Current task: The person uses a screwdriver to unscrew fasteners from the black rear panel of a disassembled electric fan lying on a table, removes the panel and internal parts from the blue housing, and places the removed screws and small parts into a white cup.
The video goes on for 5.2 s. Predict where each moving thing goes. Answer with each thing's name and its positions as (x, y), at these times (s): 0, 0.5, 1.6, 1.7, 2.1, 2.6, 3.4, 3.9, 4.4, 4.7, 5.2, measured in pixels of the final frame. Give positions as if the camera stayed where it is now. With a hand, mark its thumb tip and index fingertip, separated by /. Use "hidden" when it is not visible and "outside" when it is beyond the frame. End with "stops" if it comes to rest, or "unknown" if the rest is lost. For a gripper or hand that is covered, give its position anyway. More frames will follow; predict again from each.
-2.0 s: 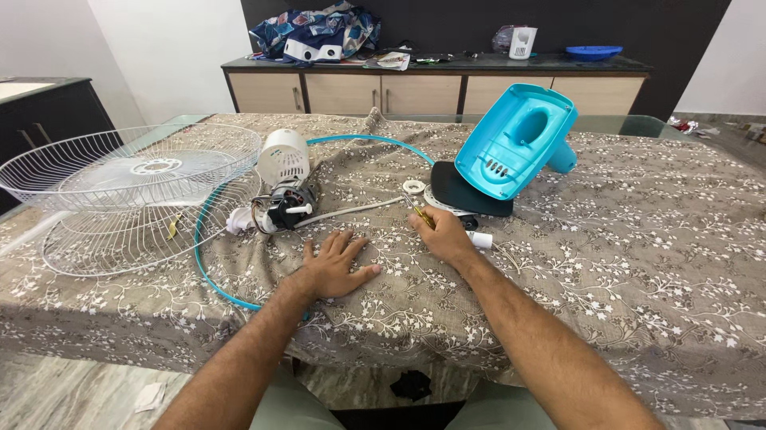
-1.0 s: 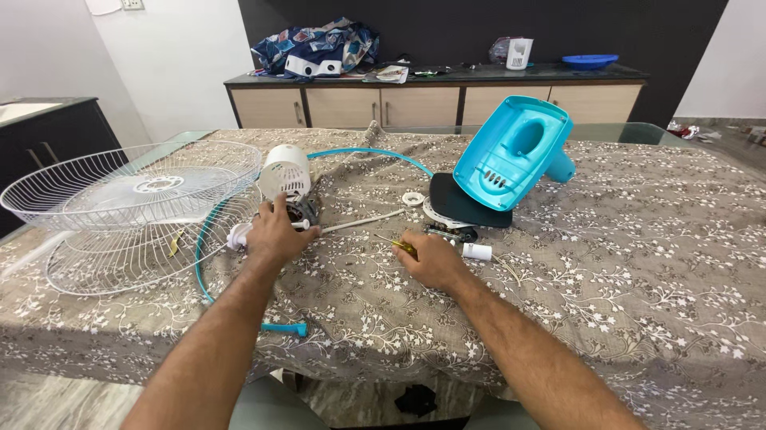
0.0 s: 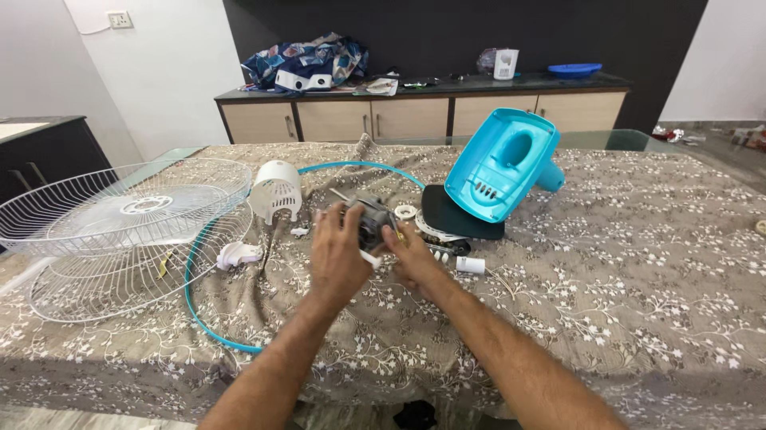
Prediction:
yellow-handled screwdriver: (399, 232) (399, 218) (402, 230) (405, 226) hidden hidden (433, 229) (429, 235) (422, 235) (421, 238) (410, 238)
metal fan motor with cord: (371, 223) (370, 226) (368, 233) (369, 234) (395, 234) (391, 235) (399, 221) (406, 219) (396, 225) (396, 231) (393, 243)
white cup-shaped motor cover: (275, 190) (275, 190) (306, 178) (310, 182) (337, 219) (342, 242) (331, 241) (355, 239) (354, 242) stops
left hand: (379, 248)/(357, 205) (360, 246)/(355, 203) (291, 203)/(275, 181) (308, 217)/(280, 193) (342, 265)/(334, 247) (340, 292)/(328, 214) (326, 285)/(310, 217) (359, 277)/(331, 216) (348, 289)/(324, 221) (345, 292)/(326, 229) (346, 289)/(328, 230)
right hand: (388, 227)/(387, 227) (381, 219)/(381, 229) (380, 225)/(382, 235) (383, 223)/(384, 236) (419, 222)/(402, 240) (418, 221)/(404, 240) (411, 226)/(407, 233) (404, 227)/(402, 236) (394, 230)/(395, 240) (391, 231)/(398, 244) (392, 233)/(389, 251)

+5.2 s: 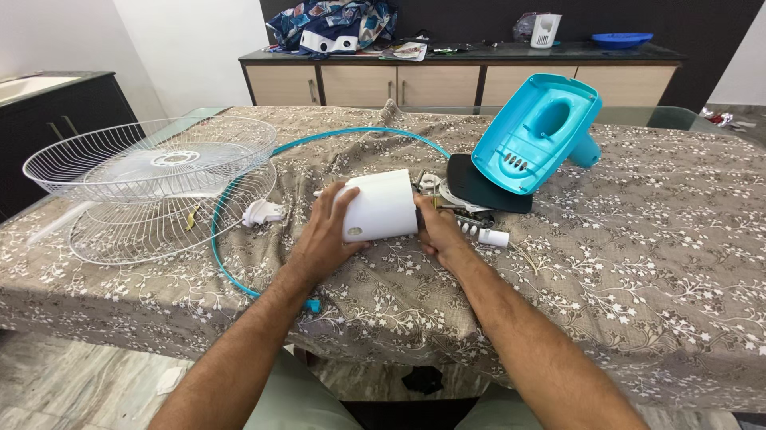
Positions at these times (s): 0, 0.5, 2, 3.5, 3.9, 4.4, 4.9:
metal fan motor with cord: (419, 203) (421, 205) (412, 212) (391, 202) stops
white cup-shaped motor cover: (378, 205) (378, 207) (373, 210) (364, 226) stops
left hand: (368, 246)/(354, 186) (366, 250)/(354, 188) (363, 207)/(329, 181) (391, 214)/(381, 169) (392, 211)/(376, 165) (391, 209)/(373, 177) (393, 208)/(372, 184)
right hand: (418, 195)/(413, 213) (422, 187)/(411, 208) (409, 204)/(402, 197) (390, 214)/(393, 194) stops

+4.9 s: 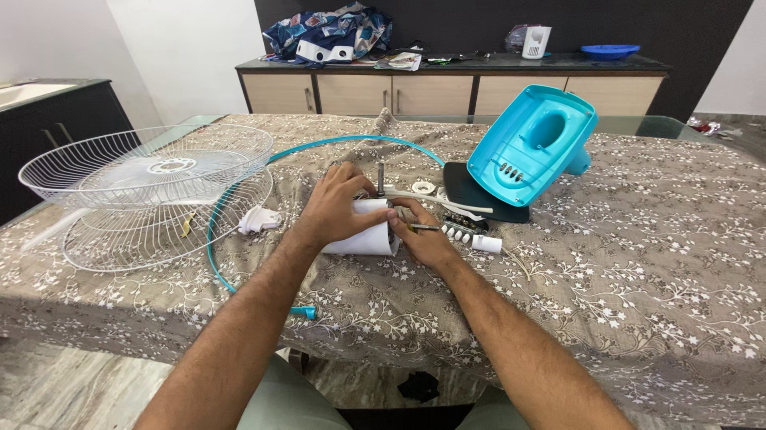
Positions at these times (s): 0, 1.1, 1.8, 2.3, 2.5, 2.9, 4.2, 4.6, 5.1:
yellow-handled screwdriver: hidden (424, 218) (431, 213) (424, 212) (427, 215) (400, 194) (363, 174) (364, 170) (406, 160)
metal fan motor with cord: (390, 210) (412, 222) (414, 214) (411, 221) (410, 219) (379, 199) (359, 190) stops
white cup-shaped motor cover: (361, 232) (370, 223) (373, 213) (370, 216) (372, 213) (350, 203) (357, 223) stops
left hand: (390, 218)/(370, 194) (362, 242)/(342, 185) (366, 235)/(334, 193) (364, 248)/(342, 180) (362, 248)/(336, 186) (360, 238)/(318, 185) (355, 229)/(333, 199) (360, 211)/(339, 143) (363, 214)/(346, 179)
right hand: (388, 217)/(390, 205) (403, 216)/(395, 210) (413, 204)/(410, 221) (411, 205)/(406, 229) (408, 206)/(404, 224) (382, 186)/(377, 186) (352, 188)/(367, 189) (354, 186)/(369, 185) (387, 148)/(391, 155)

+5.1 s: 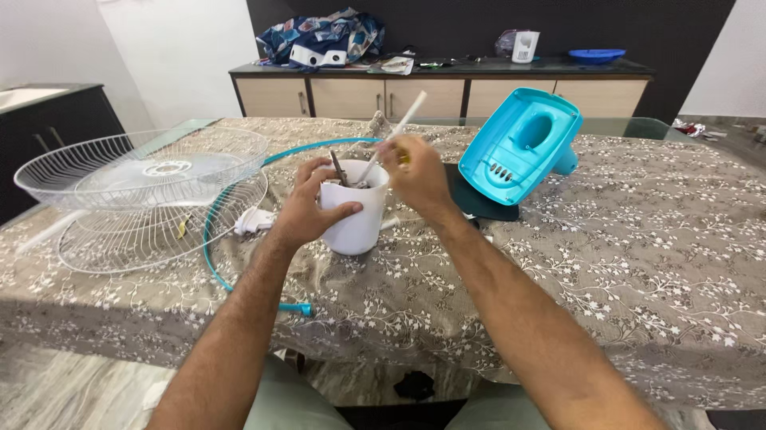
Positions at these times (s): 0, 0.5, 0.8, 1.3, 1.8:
yellow-handled screwdriver: (401, 156) (393, 225) (386, 236) stops
metal fan motor with cord: (356, 184) (333, 183) (335, 185) (339, 187) (351, 191)
left hand: (359, 211)/(341, 178) (337, 208)/(324, 182) (339, 209)/(325, 183) (344, 212)/(329, 183) (356, 218)/(341, 186)
right hand: (381, 147)/(385, 154) (406, 218)/(402, 210) (406, 215)/(411, 213) (437, 202)/(437, 190) (443, 207)/(445, 201)

